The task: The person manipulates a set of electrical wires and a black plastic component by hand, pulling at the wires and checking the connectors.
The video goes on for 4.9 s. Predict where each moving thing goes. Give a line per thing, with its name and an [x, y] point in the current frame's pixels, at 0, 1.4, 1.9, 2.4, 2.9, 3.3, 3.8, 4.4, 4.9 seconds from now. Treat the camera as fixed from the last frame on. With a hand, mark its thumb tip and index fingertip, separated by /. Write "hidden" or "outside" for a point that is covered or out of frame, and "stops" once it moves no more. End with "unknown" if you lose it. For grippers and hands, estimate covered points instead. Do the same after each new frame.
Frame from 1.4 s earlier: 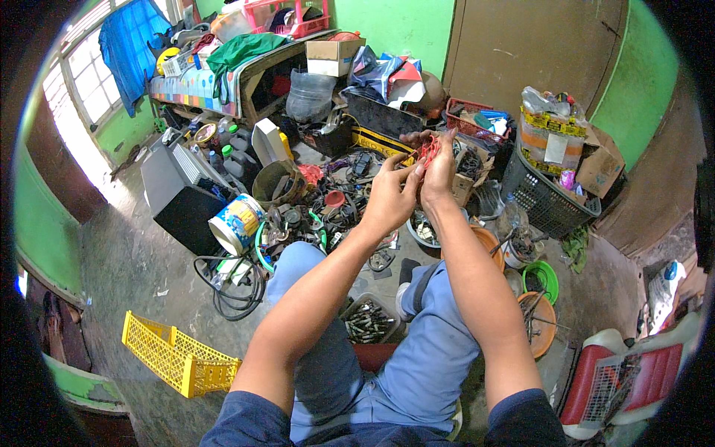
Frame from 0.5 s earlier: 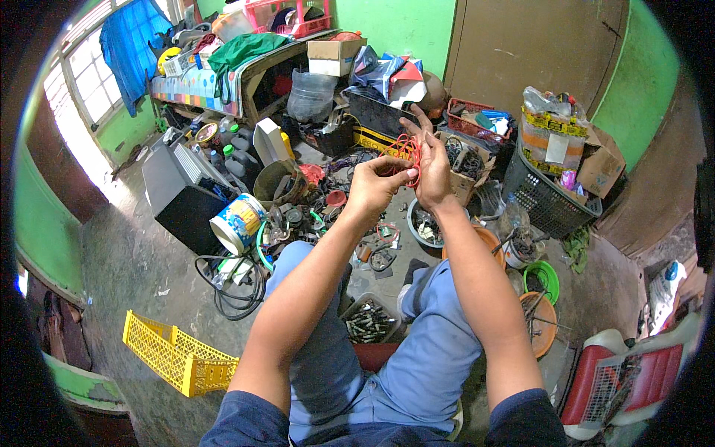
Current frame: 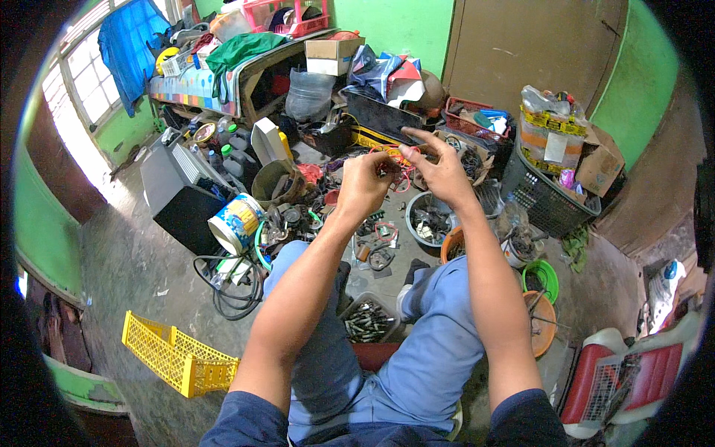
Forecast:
coiled bundle of red wires: [399, 164] [452, 143] [451, 145] [451, 145] [451, 145] [451, 145] hidden hidden hidden
thin red wire: [383, 235] [383, 235] [383, 235] [383, 235] [385, 237] [386, 183] [393, 130] [426, 156] [449, 181]
left hand: [398, 175]/[397, 162] [445, 136]/[443, 136] [423, 144]/[422, 139] [373, 216]/[371, 213] [369, 232]/[369, 229] [375, 183]/[375, 178] [369, 127]/[371, 130] [409, 141]/[405, 141] [441, 169]/[442, 152]
right hand: [403, 151]/[407, 138] [459, 139]/[463, 140] [457, 144]/[462, 138] [396, 212]/[396, 207] [393, 237]/[392, 234] [393, 187]/[394, 185] [437, 119]/[438, 120] [458, 144]/[462, 145] [457, 155]/[457, 151]

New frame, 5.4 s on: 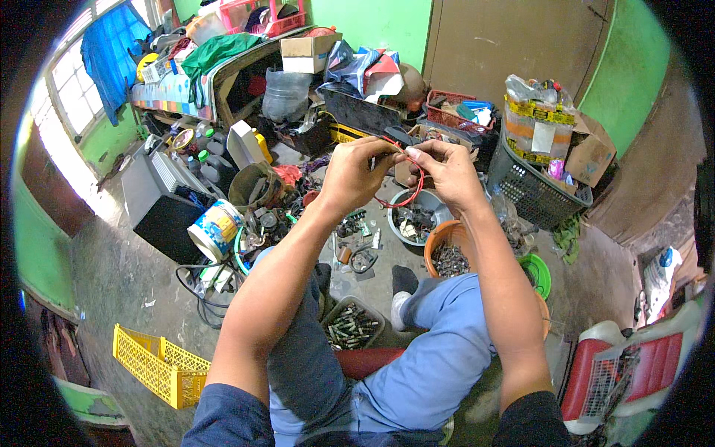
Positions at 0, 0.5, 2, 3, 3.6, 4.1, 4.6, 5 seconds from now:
thin red wire: [411, 177] [408, 175] [394, 144] [388, 129] [393, 126] [393, 128] [380, 136] [397, 120]
left hand: [398, 158]/[395, 152] [397, 149]/[384, 144] [368, 125]/[370, 141] [364, 120]/[365, 122] [343, 122]/[354, 126] [354, 126]/[354, 129] [354, 133]/[356, 139] [369, 135]/[359, 144]
right hand: [411, 150]/[407, 156] [412, 152]/[409, 160] [450, 125]/[450, 130] [419, 137]/[411, 145] [451, 129]/[443, 125] [447, 135]/[442, 132] [424, 136]/[416, 138] [419, 143]/[421, 136]

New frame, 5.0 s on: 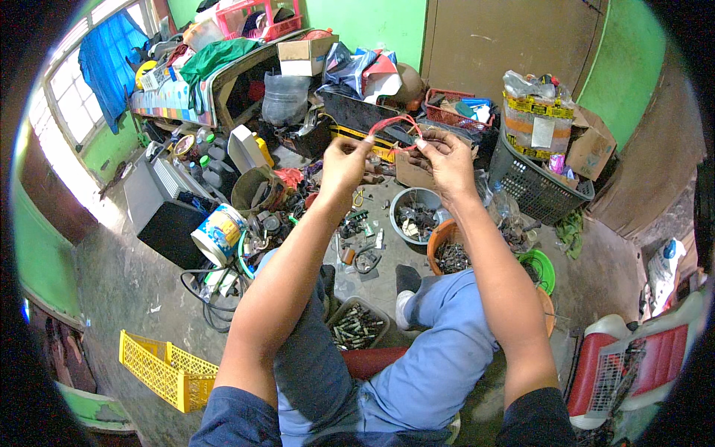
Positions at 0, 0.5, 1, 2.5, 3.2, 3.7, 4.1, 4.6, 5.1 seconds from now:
thin red wire: [395, 121] [403, 169] [409, 185] [355, 132] [390, 110] [394, 123] [383, 133] [382, 131] [372, 130]
left hand: [368, 136]/[359, 145] [390, 152]/[386, 142] [389, 153]/[388, 153] [316, 116]/[311, 120] [363, 125]/[359, 125] [351, 120]/[348, 123] [338, 119]/[334, 123] [317, 120]/[320, 126] [296, 125]/[298, 130]
right hand: [418, 142]/[419, 136] [407, 151]/[403, 145] [403, 151]/[409, 145] [468, 125]/[454, 126] [393, 145]/[398, 150] [419, 125]/[410, 128] [421, 129]/[411, 143] [479, 115]/[463, 124] [467, 119]/[452, 129]

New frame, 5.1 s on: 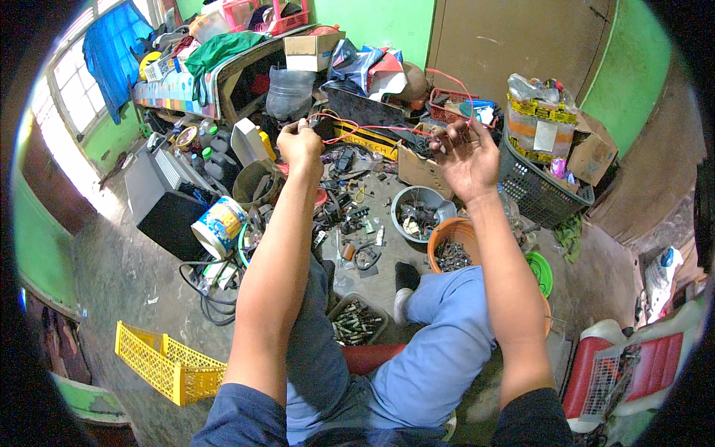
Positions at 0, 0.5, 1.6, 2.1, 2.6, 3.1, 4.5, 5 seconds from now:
thin red wire: [380, 127] [406, 122] [399, 122] [395, 143] [378, 154] [400, 158] [402, 139] [402, 136]
left hand: [304, 120]/[305, 125] [348, 120]/[347, 124] [346, 119]/[340, 124] [299, 122]/[310, 119] [271, 125]/[282, 126] [397, 159]/[395, 149] [393, 143]/[388, 140] [385, 136]/[383, 138]
right hand: [474, 120]/[459, 129] [407, 138]/[399, 139] [452, 126]/[444, 125] [492, 126]/[480, 132] [486, 131]/[473, 146] [417, 128]/[415, 147] [415, 135]/[411, 135] [424, 135]/[425, 142]

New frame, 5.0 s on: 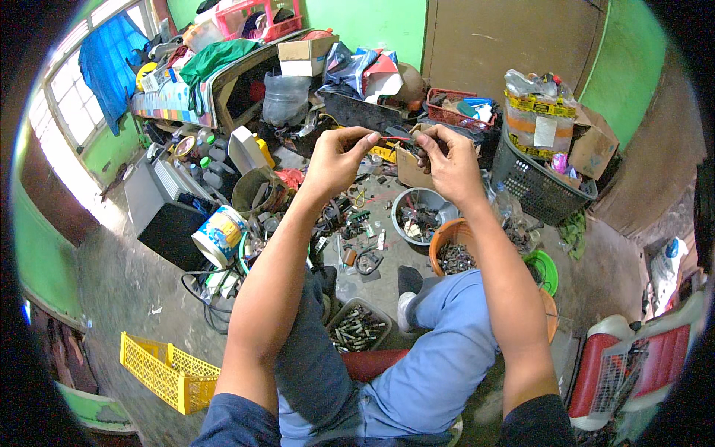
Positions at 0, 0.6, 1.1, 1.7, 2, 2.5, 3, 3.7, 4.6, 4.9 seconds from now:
thin red wire: [394, 137] [386, 147] [391, 120] [401, 128] [404, 133] [407, 135] [401, 139] [404, 142] [385, 159] [383, 146]
left hand: [377, 139]/[375, 141] [376, 145]/[371, 143] [369, 126]/[369, 127] [384, 142]/[385, 139] [391, 147]/[391, 142] [393, 152]/[394, 146] [391, 147]/[393, 143] [396, 148]/[399, 148] [380, 161]/[380, 154] [374, 141]/[373, 135]
right hand: [416, 136]/[419, 143] [404, 157]/[404, 147] [414, 140]/[416, 136] [401, 144]/[402, 143] [405, 141]/[407, 140] [404, 137]/[408, 138] [419, 130]/[407, 125] [418, 129]/[410, 131] [396, 167]/[394, 155] [397, 156]/[395, 150]

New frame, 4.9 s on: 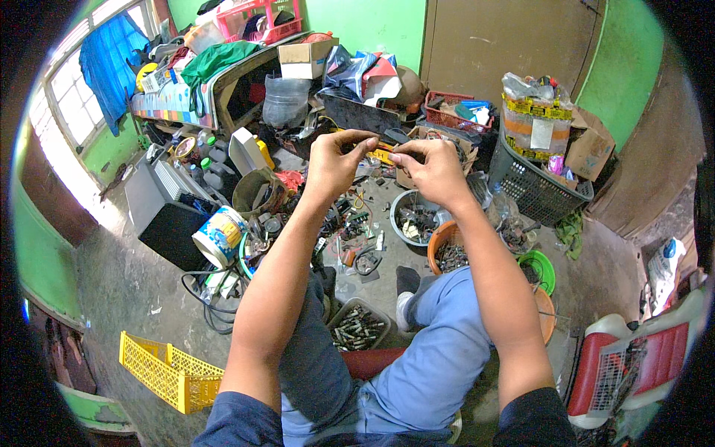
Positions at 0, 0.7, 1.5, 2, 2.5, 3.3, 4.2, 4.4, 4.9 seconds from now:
thin red wire: [384, 148] [383, 142] [386, 138] [392, 129] [397, 131] [402, 132] [400, 140] [406, 146] [379, 163]
left hand: [375, 143]/[374, 137] [369, 135]/[368, 135] [373, 134]/[372, 137] [381, 142]/[382, 132] [390, 146]/[391, 142] [394, 149]/[394, 141] [393, 148]/[393, 146] [399, 154]/[400, 154] [376, 161]/[371, 158]
right hand: [397, 158]/[396, 152] [399, 157]/[394, 159] [400, 155]/[395, 156] [398, 142]/[393, 145] [397, 140]/[391, 142] [405, 134]/[400, 130] [413, 126]/[402, 136] [415, 126]/[407, 138] [392, 163]/[394, 144]

